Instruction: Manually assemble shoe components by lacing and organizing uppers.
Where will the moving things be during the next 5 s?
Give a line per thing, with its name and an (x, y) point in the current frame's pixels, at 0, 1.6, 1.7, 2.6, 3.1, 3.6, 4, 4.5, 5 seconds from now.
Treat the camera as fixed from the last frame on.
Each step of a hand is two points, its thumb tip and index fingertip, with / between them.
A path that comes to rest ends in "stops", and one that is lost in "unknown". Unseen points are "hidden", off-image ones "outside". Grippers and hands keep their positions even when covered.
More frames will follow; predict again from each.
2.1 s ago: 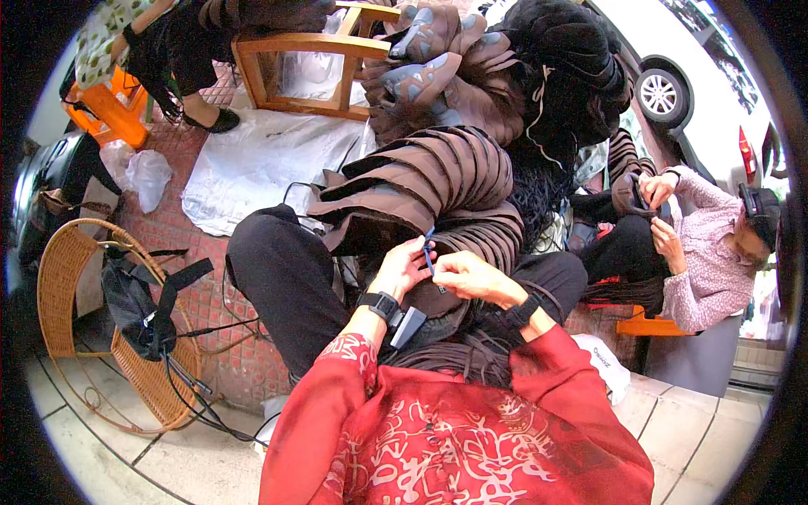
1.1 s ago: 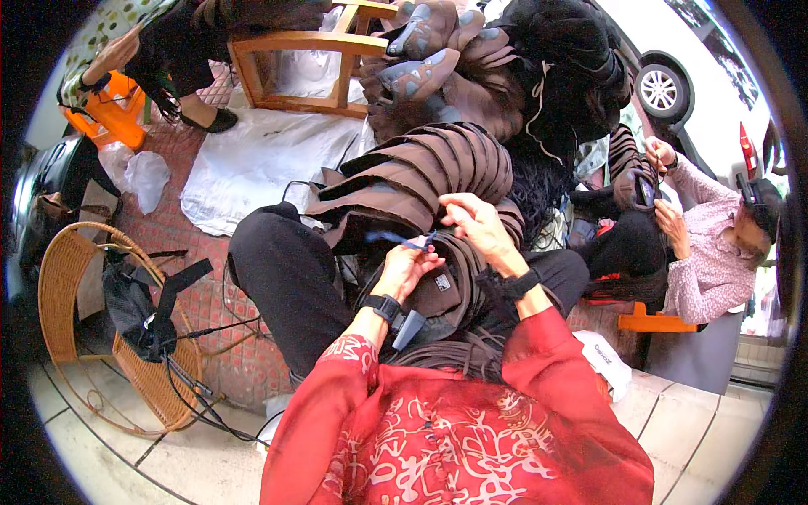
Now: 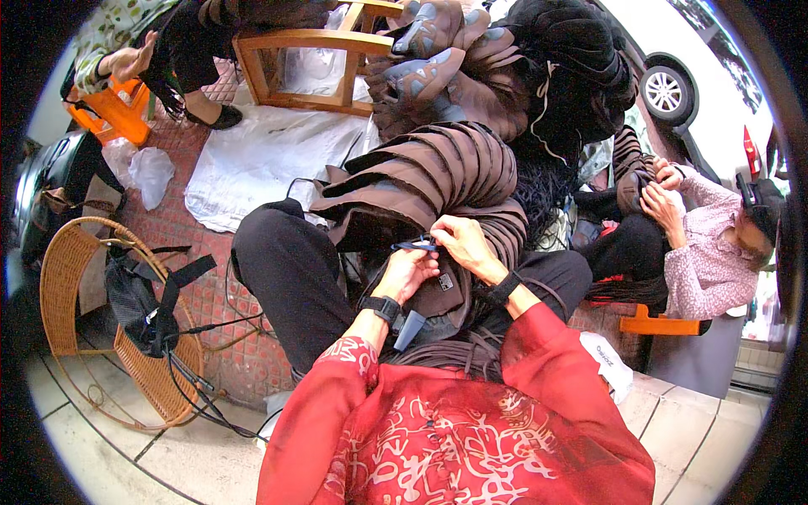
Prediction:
blue tying strap: (418, 245) (422, 229) (424, 228) (415, 215) (415, 218) (414, 224) (418, 226) (416, 235) (432, 229)
left hand: (423, 247)/(429, 246) (409, 235)/(411, 233) (409, 234)/(410, 233) (425, 237)/(423, 233) (418, 228)/(421, 225) (410, 222)/(408, 216) (411, 226)/(407, 218) (404, 224)/(407, 226) (424, 232)/(422, 229)
right hand: (436, 231)/(436, 230) (435, 226)/(430, 226) (437, 224)/(432, 225) (416, 213)/(416, 216) (423, 232)/(422, 220) (434, 244)/(432, 239) (441, 221)/(441, 228) (439, 253)/(445, 251) (432, 261)/(435, 254)

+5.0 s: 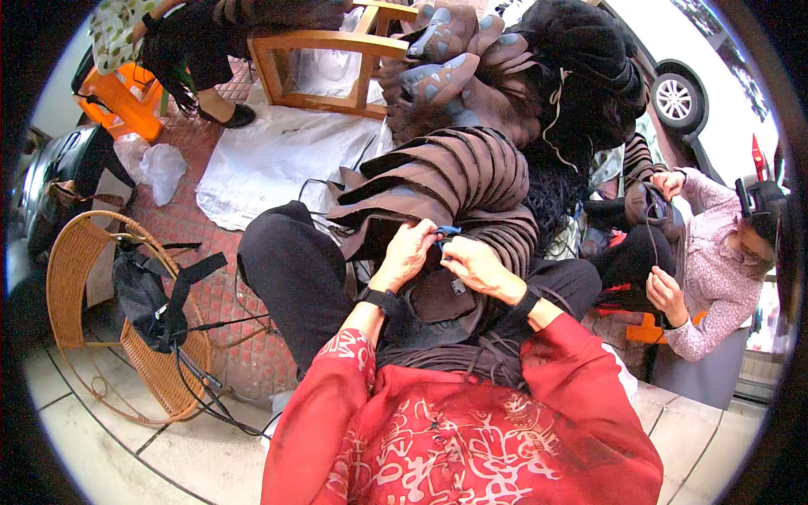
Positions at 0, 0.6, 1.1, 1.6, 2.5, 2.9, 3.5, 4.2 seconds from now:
blue tying strap: (444, 234) (440, 231) (434, 232) (434, 226) (422, 232) (425, 237) stops
left hand: (435, 236)/(434, 234) (431, 234)/(429, 230) (428, 231)/(429, 232) (428, 231)/(432, 229) (425, 232)/(427, 232) (429, 242)/(422, 237) (418, 233)/(414, 226) (417, 236)/(414, 232)
right hand: (443, 265)/(447, 258) (432, 261)/(433, 257) (440, 259)/(444, 258) (439, 236)/(441, 234) (441, 239)/(440, 236) (438, 247)/(440, 240) (431, 232)/(426, 229) (429, 235)/(423, 233)

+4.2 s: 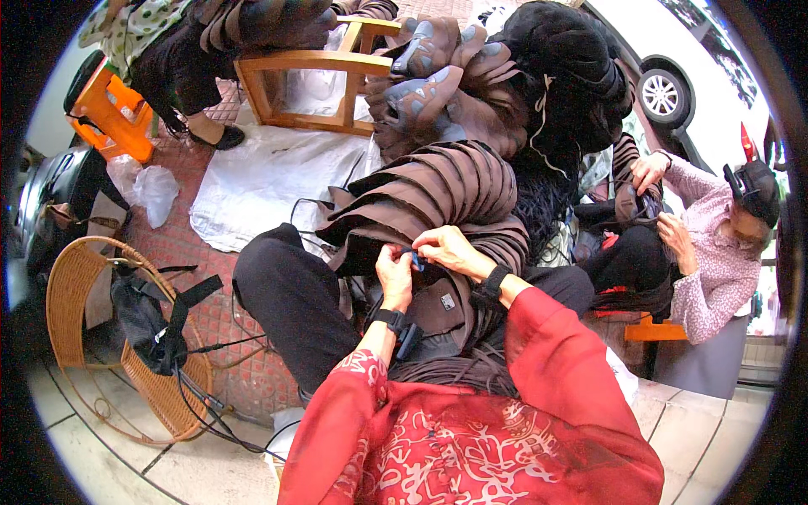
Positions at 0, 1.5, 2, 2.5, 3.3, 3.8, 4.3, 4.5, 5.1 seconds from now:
left hand: (411, 251)/(407, 247) (403, 257)/(403, 257) (412, 254)/(402, 248) (416, 264)/(404, 254) (409, 258)/(410, 263) (401, 260)/(401, 265) (412, 258)/(407, 253) stops
right hand: (422, 250)/(416, 248) (438, 248)/(441, 244) (431, 255)/(428, 245) (425, 256)/(427, 250) (427, 256)/(432, 251) (428, 257)/(434, 251) (424, 258)/(425, 250) stops

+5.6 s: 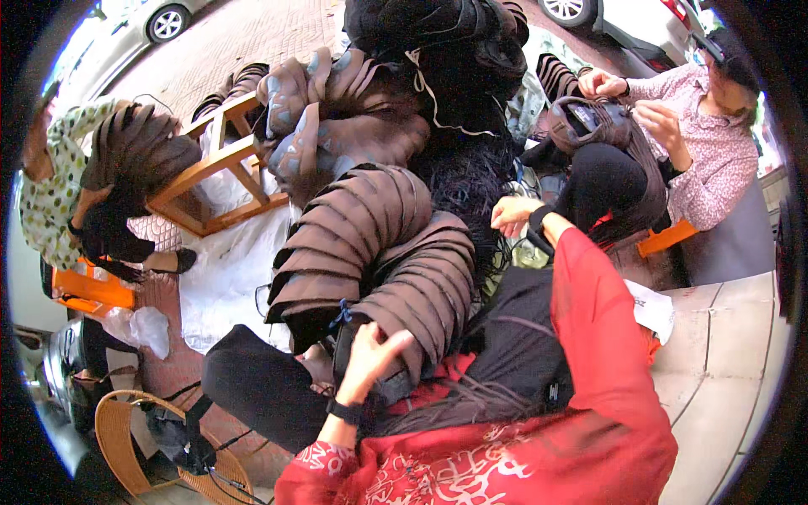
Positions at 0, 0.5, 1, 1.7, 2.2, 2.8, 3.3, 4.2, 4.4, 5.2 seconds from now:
tied bundle of brown shoe uppers: (410, 288) (408, 292) (399, 306) (398, 269) (372, 259) (373, 255) (390, 260) (415, 268) (417, 268) (375, 286)
left hand: (405, 337)/(389, 318) (397, 357)/(373, 331) (384, 365)/(369, 341) (353, 334)/(362, 325) (410, 336)/(414, 314) (365, 336)/(366, 305) (359, 205)/(367, 217) (451, 348)/(444, 324) (410, 374)/(406, 364) (312, 240)/(341, 244)
right hand: (488, 228)/(491, 228) (466, 221)/(458, 241) (452, 215)/(439, 228) (428, 176)/(407, 143) (301, 221)/(316, 202) (393, 182)/(402, 171) (421, 224)/(434, 208) (433, 165)/(444, 172) (422, 178)/(424, 176) (401, 267)/(403, 217)

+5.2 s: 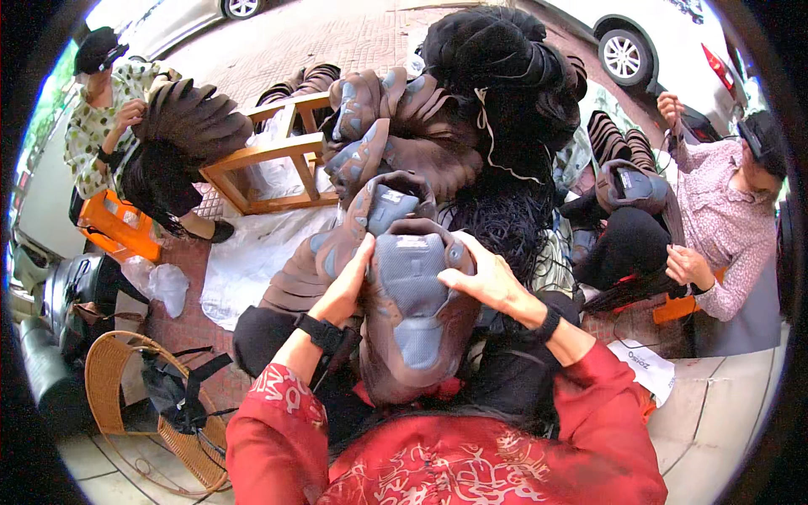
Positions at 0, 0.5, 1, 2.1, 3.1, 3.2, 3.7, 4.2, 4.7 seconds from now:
tied bundle of brown shoe uppers: (407, 297) (411, 323) (441, 309) (409, 308) (414, 309) (415, 309) (424, 314) (415, 314) (408, 319)
left hand: (366, 238)/(390, 248) (378, 283)/(390, 265) (424, 272)/(428, 250) (399, 284)/(399, 273) (399, 265)/(386, 268) (399, 268)/(386, 271) (393, 259)/(406, 262) (389, 273)/(372, 254) (384, 301)/(356, 263)
right hand: (445, 278)/(454, 236) (490, 266)/(468, 240) (485, 253)/(481, 223) (427, 271)/(426, 247) (433, 276)/(443, 253) (433, 272)/(442, 255) (428, 276)/(440, 262) (421, 282)/(436, 267) (462, 334)/(470, 308)

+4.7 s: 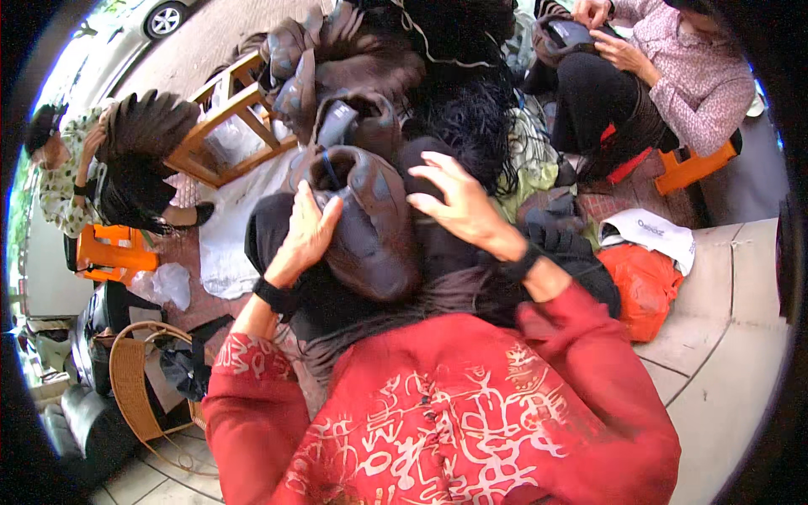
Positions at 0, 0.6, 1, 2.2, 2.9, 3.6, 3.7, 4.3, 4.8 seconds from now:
dark brown shoelace: hidden (462, 290) (597, 297) (401, 262) (415, 184) (408, 174) (411, 205) (388, 228) (385, 232)
left hand: (336, 199)/(306, 177) (455, 293)/(462, 265) (442, 335)/(439, 334) (384, 249)/(385, 243) (384, 190)/(382, 160) (374, 173)/(363, 153) (346, 177)/(334, 169) (372, 230)/(367, 242) (369, 236)/(365, 246)
right hand: (416, 201)/(420, 177) (468, 291)/(464, 285) (740, 224)/(732, 209) (410, 259)/(411, 256) (411, 136)/(418, 159) (420, 153)/(415, 157) (428, 194)/(422, 195) (405, 226)/(406, 221) (404, 226)/(402, 221)

